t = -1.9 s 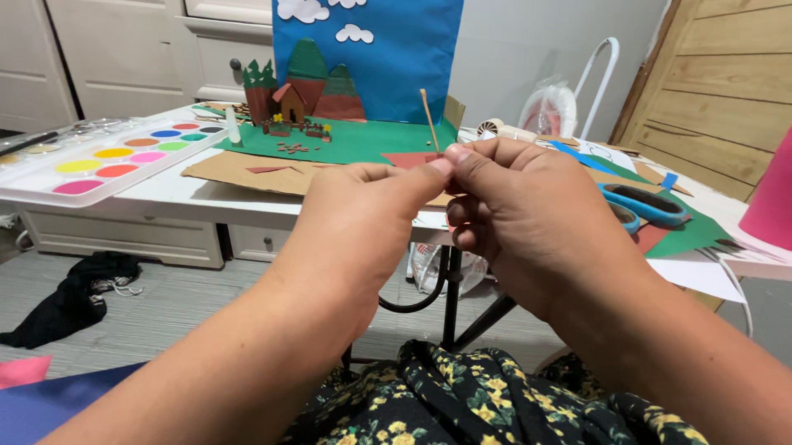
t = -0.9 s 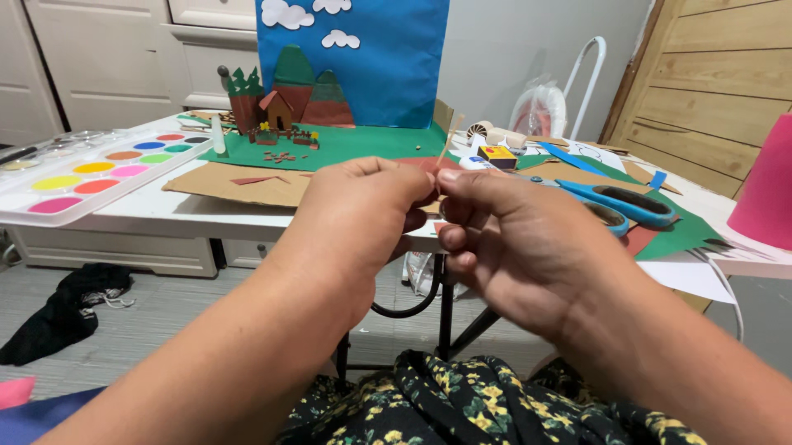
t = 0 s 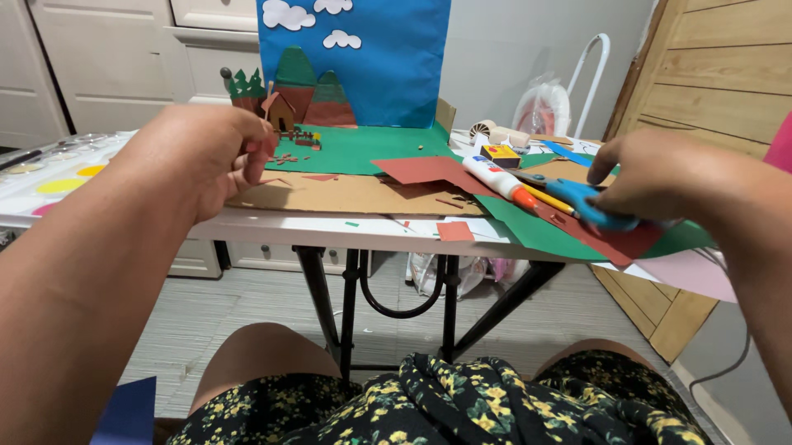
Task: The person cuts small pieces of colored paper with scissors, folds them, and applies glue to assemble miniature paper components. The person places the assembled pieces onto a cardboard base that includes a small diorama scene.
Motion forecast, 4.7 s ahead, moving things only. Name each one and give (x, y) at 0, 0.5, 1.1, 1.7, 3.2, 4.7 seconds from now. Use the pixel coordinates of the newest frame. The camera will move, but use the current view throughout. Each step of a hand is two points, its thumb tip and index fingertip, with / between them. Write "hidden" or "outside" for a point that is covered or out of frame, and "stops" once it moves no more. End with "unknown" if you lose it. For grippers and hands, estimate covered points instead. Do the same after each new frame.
matchstick with small red paper flag: (269, 105) (316, 105) (356, 129) (359, 142) (354, 145) (387, 89)
blue-handled scissors: (572, 195) (549, 131) (429, 202) (417, 203) (434, 209) (429, 212)
left hand: (266, 129)/(264, 132) (304, 118)/(309, 126) (346, 125)/(346, 127) (348, 138)/(342, 136) (352, 142)/(356, 134) (412, 74)/(414, 95)
right hand: (605, 206)/(602, 182) (578, 143)/(531, 164) (486, 170)/(427, 255) (456, 184)/(419, 252) (441, 179)/(424, 259) (452, 227)/(417, 249)

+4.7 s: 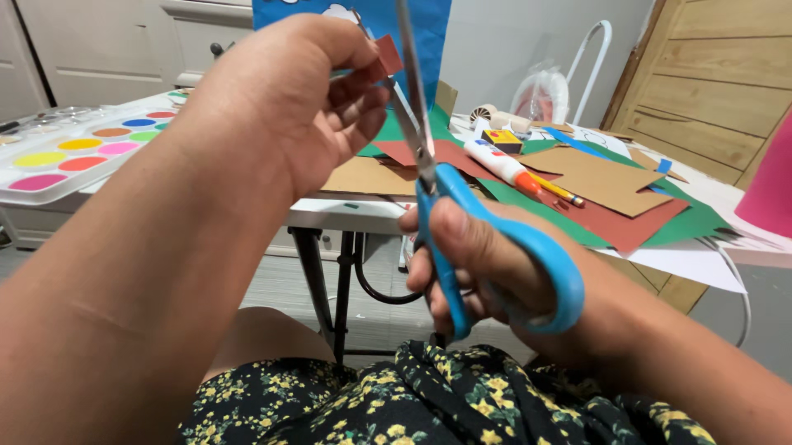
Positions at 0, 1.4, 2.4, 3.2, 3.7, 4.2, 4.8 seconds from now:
matchstick with small red paper flag: (385, 56) (396, 102) (396, 94) (397, 100) stops
blue-handled scissors: (432, 183) (442, 196) (445, 194) stops
left hand: (413, 39)/(413, 64) (396, 107)/(402, 114) (398, 101)/(396, 104) (401, 101)/(402, 111) (401, 103)/(403, 114) (404, 106)/(407, 113) (410, 100)/(408, 110)
right hand: (451, 205)/(412, 230) (484, 217)/(418, 252) (478, 210)/(425, 254) (499, 220)/(425, 259) (477, 220)/(434, 260) (465, 227)/(443, 268) (453, 231)/(454, 279)

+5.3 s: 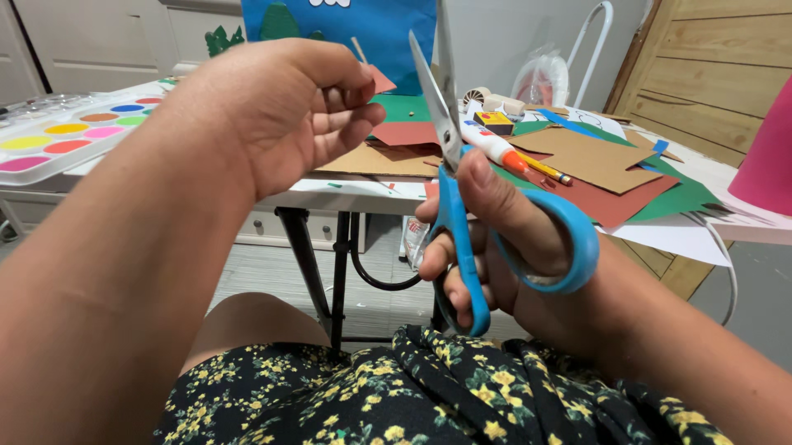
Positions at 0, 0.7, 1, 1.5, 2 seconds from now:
matchstick with small red paper flag: (374, 77) (351, 113) (367, 95) (378, 71) (392, 79)
blue-handled scissors: (453, 173) (443, 177) (444, 177) (432, 188) (439, 182)
left hand: (364, 78)/(363, 93) (369, 73)/(359, 92) (359, 80)/(362, 80) (368, 71)/(357, 56) (395, 83)/(375, 105)
right hand: (484, 157)/(425, 219) (467, 174)/(418, 232) (467, 179)/(418, 230) (456, 200)/(419, 242) (470, 194)/(416, 240)

